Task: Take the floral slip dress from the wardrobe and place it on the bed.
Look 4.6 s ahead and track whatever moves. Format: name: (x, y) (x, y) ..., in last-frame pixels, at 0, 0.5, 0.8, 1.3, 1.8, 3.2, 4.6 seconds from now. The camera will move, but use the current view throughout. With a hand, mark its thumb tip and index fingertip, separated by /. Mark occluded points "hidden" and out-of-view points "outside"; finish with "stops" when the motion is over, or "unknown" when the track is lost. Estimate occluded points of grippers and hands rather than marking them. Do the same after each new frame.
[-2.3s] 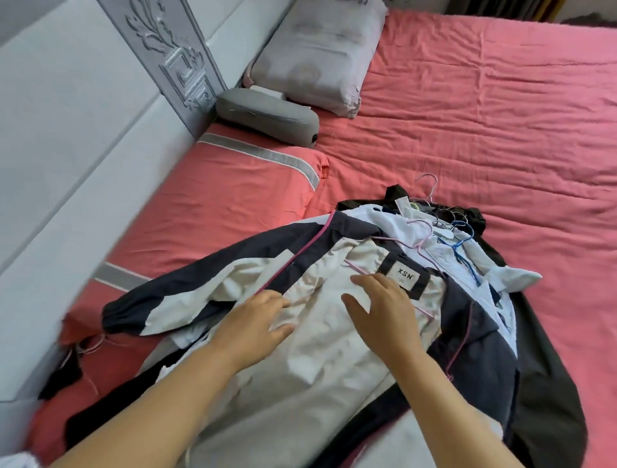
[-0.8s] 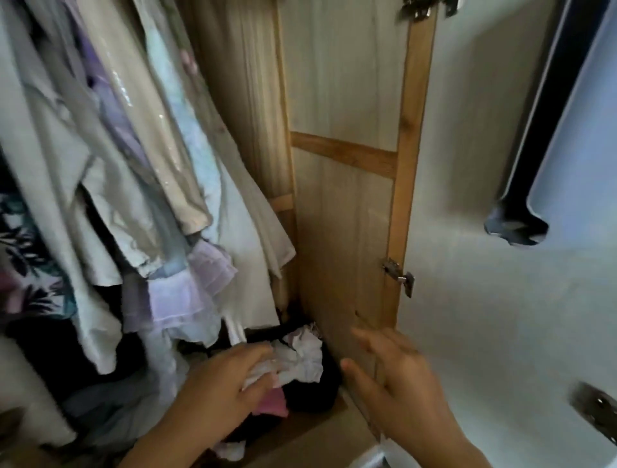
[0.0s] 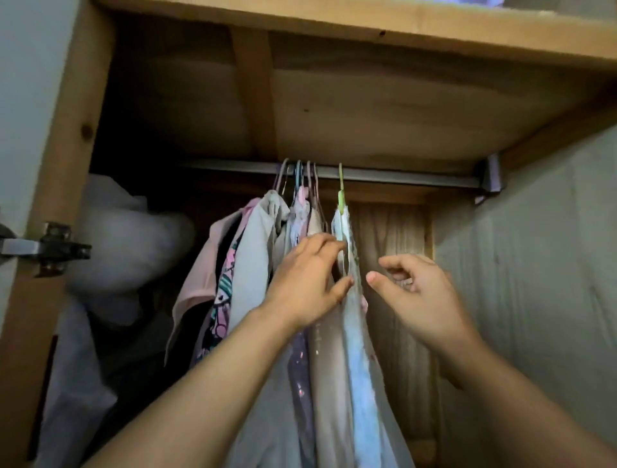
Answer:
floral slip dress on green hanger: (364, 376) (358, 290) (355, 280) (365, 271) (378, 275) hidden hidden
left hand: (354, 274)/(349, 235) (335, 222)/(325, 181) (318, 235)/(306, 185) (314, 233)/(305, 188) (321, 226)/(316, 189) unknown
right hand: (368, 272)/(375, 256) (332, 196)/(343, 192) (327, 200)/(343, 185) (348, 188)/(345, 201) (369, 179)/(363, 187) unknown

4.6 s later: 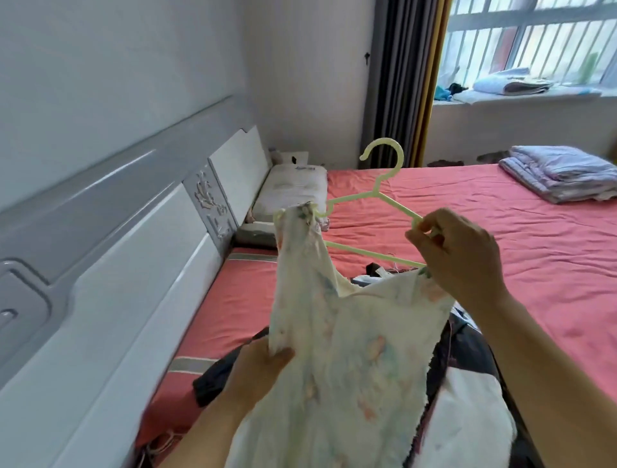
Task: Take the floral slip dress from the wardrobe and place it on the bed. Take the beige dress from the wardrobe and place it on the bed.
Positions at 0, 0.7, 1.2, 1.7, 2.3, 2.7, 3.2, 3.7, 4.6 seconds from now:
floral slip dress on green hanger: (347, 367) (401, 306) (398, 327) (351, 361) stops
left hand: (295, 348)/(289, 345) (373, 279)/(365, 269) (375, 300)/(370, 292) (294, 344)/(294, 337) outside unknown
right hand: (409, 232)/(421, 231) (452, 254)/(457, 253) (435, 296)/(439, 288) (326, 326)/(326, 319) outside unknown

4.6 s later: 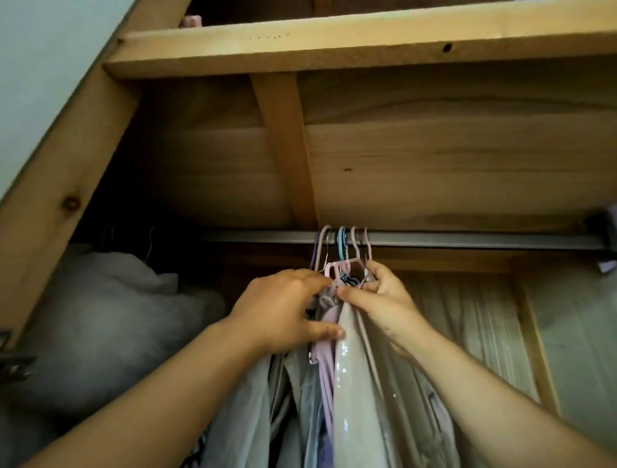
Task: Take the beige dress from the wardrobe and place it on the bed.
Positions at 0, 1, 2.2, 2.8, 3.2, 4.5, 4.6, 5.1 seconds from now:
beige long-sleeved dress on pink hanger: (371, 396) (375, 421) hidden hidden hidden hidden hidden hidden
left hand: (350, 330)/(341, 271) (370, 314)/(367, 320) unknown
right hand: (332, 293)/(356, 263) (354, 290)/(401, 216) unknown

